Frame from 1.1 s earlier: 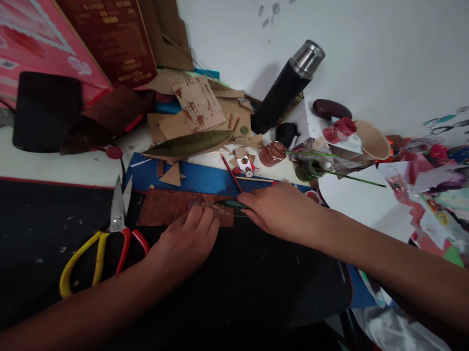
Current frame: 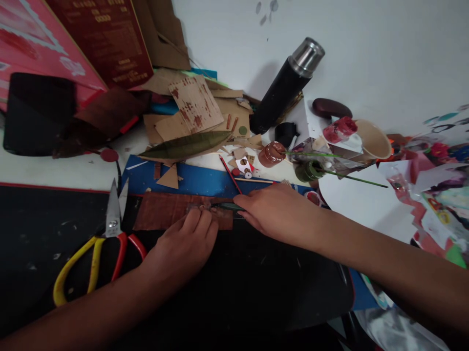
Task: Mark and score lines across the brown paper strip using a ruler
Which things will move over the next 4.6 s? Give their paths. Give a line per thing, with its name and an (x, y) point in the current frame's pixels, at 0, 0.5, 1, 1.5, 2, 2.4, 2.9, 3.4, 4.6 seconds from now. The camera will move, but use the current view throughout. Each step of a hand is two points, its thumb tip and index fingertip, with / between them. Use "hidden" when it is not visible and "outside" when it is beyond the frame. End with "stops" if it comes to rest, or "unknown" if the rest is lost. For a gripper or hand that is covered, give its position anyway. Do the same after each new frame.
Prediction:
green and black utility knife: (233, 206) (231, 206) (235, 206) (237, 206) (246, 208) (239, 207) (233, 206) (234, 207) (252, 215)
right hand: (245, 210)/(243, 207) (249, 206)/(242, 208) (251, 207)/(246, 207) (255, 208)/(249, 209) (257, 212)/(256, 209) (250, 211)/(249, 208) (245, 209)/(242, 206) (254, 207)/(247, 209) (257, 223)/(253, 215)

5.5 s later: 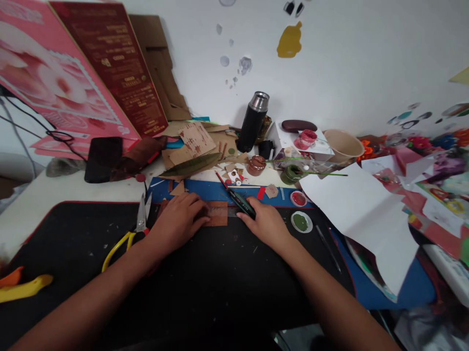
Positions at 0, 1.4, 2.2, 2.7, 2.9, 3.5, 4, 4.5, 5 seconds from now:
green and black utility knife: (243, 204) (251, 214) (264, 201) (267, 199) (266, 198) (262, 200) (261, 200) stops
clear plastic ruler: (221, 212) (223, 221) (229, 225) (230, 222) stops
left hand: (206, 215)/(206, 210) (204, 227)/(207, 220) (199, 232)/(209, 225) stops
right hand: (241, 213)/(244, 203) (246, 218)/(246, 212) (253, 209)/(258, 206) (254, 206)/(261, 207) (255, 205)/(261, 207) (251, 207)/(257, 206) (250, 208)/(256, 207) stops

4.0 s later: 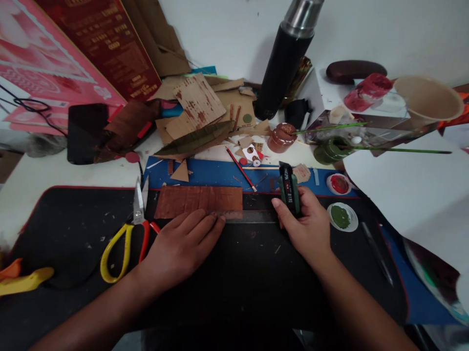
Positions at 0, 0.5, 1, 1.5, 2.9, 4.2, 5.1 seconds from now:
green and black utility knife: (289, 190) (288, 190) (285, 190) (284, 190) (279, 191) (261, 201) (252, 218)
clear plastic ruler: (245, 216) (244, 216) (244, 216) (244, 216) (243, 217) (239, 217) (234, 216)
right hand: (274, 200)/(282, 197) (273, 200)/(280, 196) (271, 200)/(278, 194) (270, 200)/(275, 193) (267, 201)/(273, 199) (254, 212)/(256, 206) (255, 228)/(247, 218)

